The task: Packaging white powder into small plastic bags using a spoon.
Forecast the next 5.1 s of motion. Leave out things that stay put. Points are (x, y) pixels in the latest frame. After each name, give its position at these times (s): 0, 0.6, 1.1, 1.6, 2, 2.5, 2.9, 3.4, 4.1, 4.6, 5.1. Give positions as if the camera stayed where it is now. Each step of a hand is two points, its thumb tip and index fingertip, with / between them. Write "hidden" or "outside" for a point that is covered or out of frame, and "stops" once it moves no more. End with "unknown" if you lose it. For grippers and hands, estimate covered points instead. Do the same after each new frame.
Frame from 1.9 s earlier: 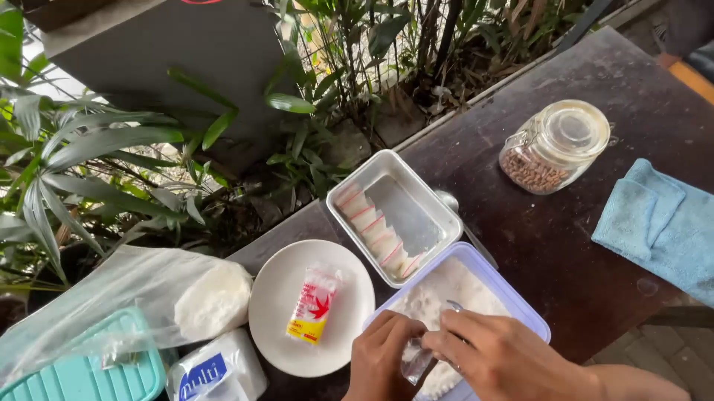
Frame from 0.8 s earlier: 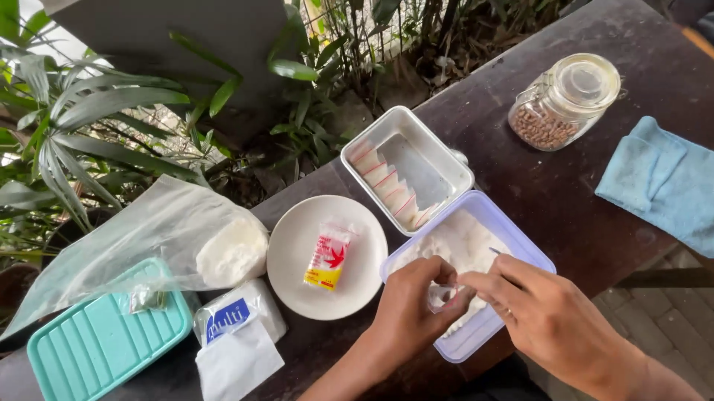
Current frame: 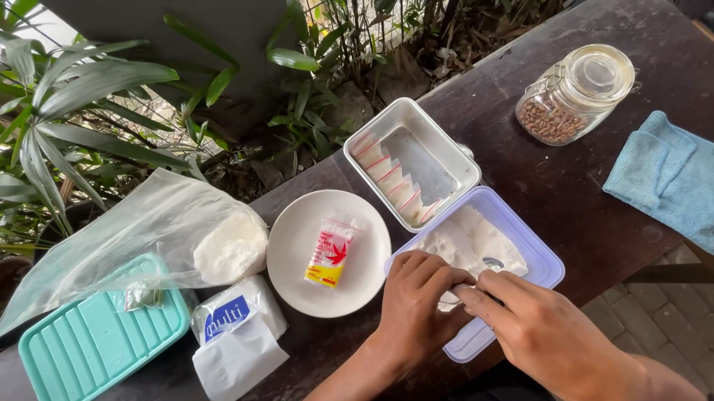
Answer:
metal spoon: (494, 267) (479, 277) (460, 264) (463, 264) (452, 244) (433, 254) (444, 254) (507, 261) (483, 269) (471, 276) (500, 288)
small clear zip bag: (451, 299) (448, 296) (420, 285) (407, 285) (410, 286) (406, 280) (407, 280) (425, 288) (441, 297) (440, 297) (423, 288)
left hand: (477, 288)/(464, 284) (470, 277)/(448, 290) (453, 273)/(439, 271) (436, 269)/(434, 271) (450, 279)/(425, 280) (444, 271)/(423, 276) (444, 271)/(424, 277) (469, 296)/(443, 286) (486, 313)/(464, 297) (485, 307)/(455, 297) (461, 287)/(442, 278)
right hand: (488, 306)/(458, 288) (479, 318)/(445, 290) (475, 276)/(435, 249) (497, 268)/(480, 268) (480, 255)/(466, 246) (462, 257)/(452, 257) (454, 259)/(466, 262) (520, 265)/(510, 261) (497, 272)/(486, 266) (482, 279)/(486, 272) (498, 301)/(479, 287)

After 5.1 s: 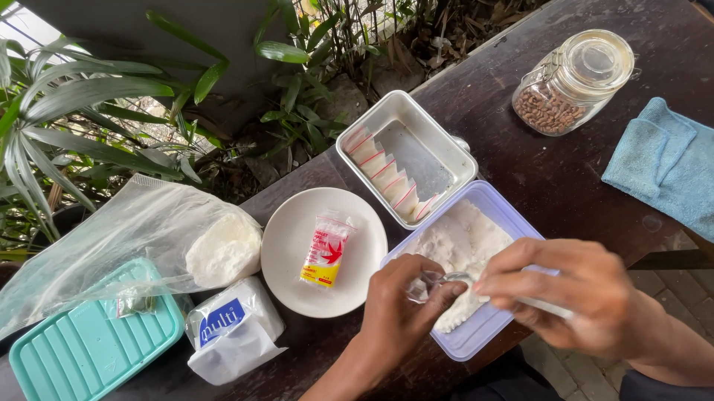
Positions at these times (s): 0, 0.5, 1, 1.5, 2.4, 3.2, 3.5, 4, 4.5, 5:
metal spoon: (502, 292) (455, 250) (442, 245) (431, 245) (432, 239) (451, 243) (473, 237) (466, 262) (444, 265) (459, 229)
small clear zip bag: (423, 290) (422, 293) (427, 295) (402, 288) (393, 283) (392, 283) (398, 284) (418, 290) (423, 282) (419, 275)
left hand: (462, 288)/(443, 278) (451, 282)/(434, 287) (455, 282)/(432, 285) (442, 291)/(416, 281) (431, 290)/(413, 281) (430, 284)/(413, 285) (436, 280)/(416, 284) (461, 296)/(427, 299) (456, 287)/(428, 291) (449, 278)/(428, 283)
right hand: (500, 306)/(480, 291) (429, 258)/(421, 250) (442, 246)/(434, 237) (440, 244)/(443, 242) (448, 237)/(438, 238) (440, 250)/(445, 240) (473, 246)/(473, 235) (472, 264)/(468, 252) (474, 266)/(448, 264) (461, 242)/(460, 229)

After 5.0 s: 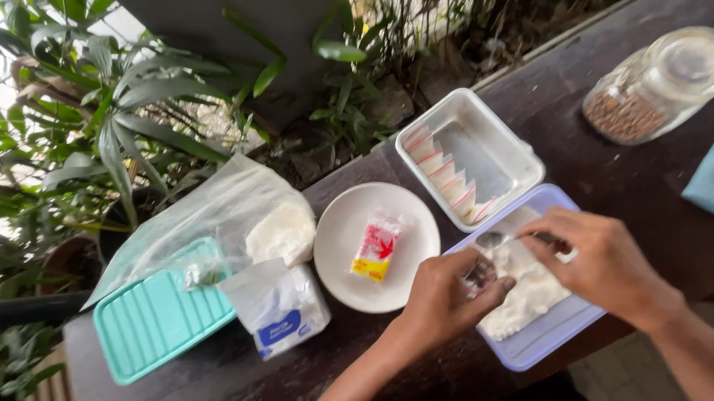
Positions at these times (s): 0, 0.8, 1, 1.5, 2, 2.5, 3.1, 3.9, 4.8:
metal spoon: (520, 236) (517, 246) (506, 245) (502, 246) (499, 263) (497, 266) (494, 257) (494, 264) (527, 255)
small clear zip bag: (479, 276) (472, 267) (474, 272) (475, 270) (467, 268) (471, 272) (473, 272) (473, 273) (462, 270)
left hand: (511, 282)/(487, 285) (505, 273)/(487, 270) (506, 275)/(487, 273) (506, 276)/(490, 273) (502, 270)/(481, 275) (505, 272)/(485, 272) (505, 273)/(487, 270) (504, 274)/(488, 270) (497, 269)/(481, 275)
right hand: (522, 249)/(520, 236) (505, 258)/(507, 242) (507, 255)/(508, 239) (505, 254)/(507, 240) (503, 261)/(507, 258) (500, 274)/(498, 263) (505, 261)/(503, 256) (499, 269)/(501, 263) (525, 261)/(526, 256)

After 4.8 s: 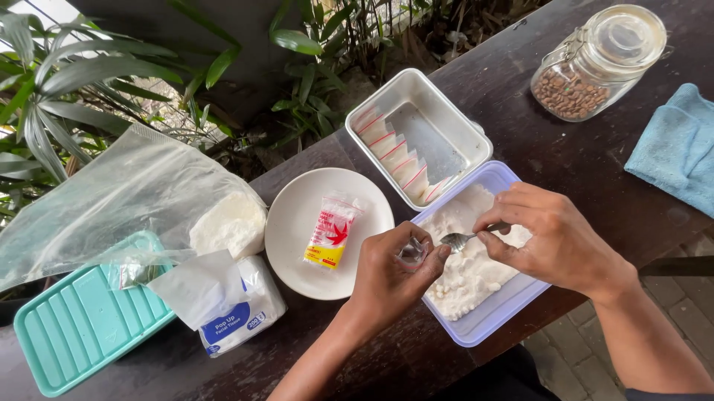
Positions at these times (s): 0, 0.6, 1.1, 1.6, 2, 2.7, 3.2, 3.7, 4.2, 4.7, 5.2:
metal spoon: (477, 233) (497, 238) (473, 254) (468, 255) (467, 259) (471, 272) (491, 214) (440, 240) (440, 245) (441, 251) (449, 239)
small clear zip bag: (412, 253) (437, 272) (447, 284) (442, 280) (441, 281) (442, 283) (414, 265) (407, 258) (393, 258) (400, 261) (406, 265)
left hand: (446, 249)/(431, 256) (478, 277)/(446, 290) (489, 291)/(460, 296) (483, 284)/(456, 290) (481, 282)/(450, 291) (473, 282)/(461, 275) (451, 264)/(434, 268) (441, 256)/(425, 262) (431, 253)/(413, 265) (437, 259)/(419, 266) (439, 265)/(424, 270)
right hand: (476, 239)/(477, 234) (503, 243)/(498, 233) (479, 264)/(479, 246) (474, 257)/(477, 250) (476, 263)/(471, 249) (493, 270)/(469, 270) (514, 228)/(487, 207) (459, 239)/(443, 235) (455, 245)/(441, 241) (451, 254)/(440, 252) (457, 240)/(449, 236)

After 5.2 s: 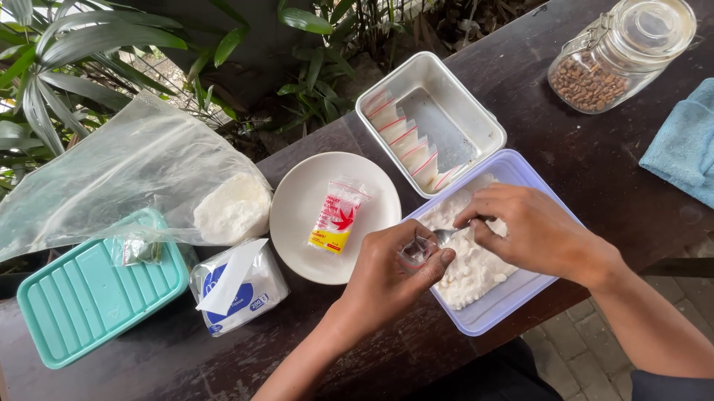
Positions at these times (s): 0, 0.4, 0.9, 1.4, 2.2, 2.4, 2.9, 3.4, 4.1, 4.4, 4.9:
metal spoon: (459, 228) (496, 205) (490, 228) (460, 252) (494, 203) (455, 222) (449, 224) (450, 227) (471, 216) (480, 217) (509, 195)
small clear zip bag: (416, 252) (424, 270) (428, 272) (433, 274) (420, 257) stops
left hand: (450, 253)/(435, 258) (465, 273)/(445, 275) (468, 281)/(439, 288) (471, 281)/(442, 285) (458, 261)/(437, 269) (455, 259)/(433, 268) (449, 256)/(430, 267) (450, 255)/(431, 266) (450, 256)/(430, 265) (451, 257)/(428, 267) (455, 262)/(430, 270)
right hand: (467, 230)/(459, 225) (512, 205)/(493, 205) (513, 223)/(490, 227) (487, 250)/(463, 244) (502, 197)/(483, 210) (442, 225)/(438, 229) (440, 221)/(428, 218) (437, 220)/(434, 234) (468, 207)/(458, 217) (477, 208)/(466, 220) (513, 182)/(495, 193)

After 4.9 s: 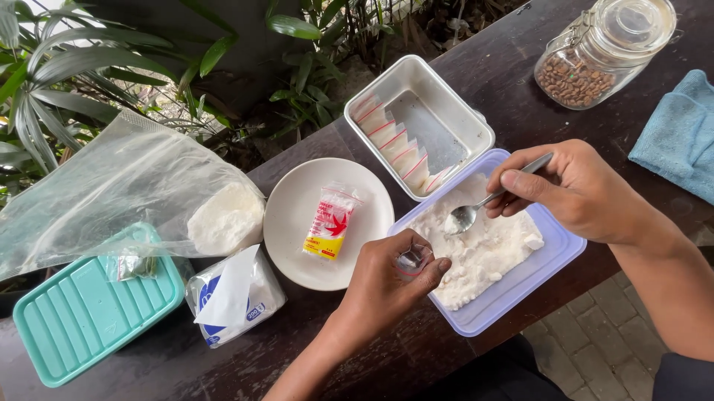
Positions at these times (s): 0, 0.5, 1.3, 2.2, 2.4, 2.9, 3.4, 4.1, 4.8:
metal spoon: (499, 193) (460, 213) (481, 195) (458, 217) (460, 219) (459, 218) (468, 204) (489, 184) (495, 216)
small clear zip bag: (411, 260) (413, 261) (417, 258) (431, 268) (428, 265) (424, 266) (412, 259) stops
left hand: (448, 262)/(424, 271) (445, 263)/(424, 269) (451, 262)/(428, 270) (466, 268)/(446, 266) (465, 265)/(445, 268) (463, 264)/(441, 269) (452, 255)/(434, 264) (455, 257)/(434, 266) (457, 260)/(437, 267)
right hand: (502, 180)/(485, 192) (459, 203)/(446, 217) (487, 190)/(473, 200) (446, 223)/(439, 219) (446, 227)/(442, 227) (453, 218)/(444, 222) (467, 194)/(443, 181) (491, 169)/(471, 165) (505, 223)/(481, 217)

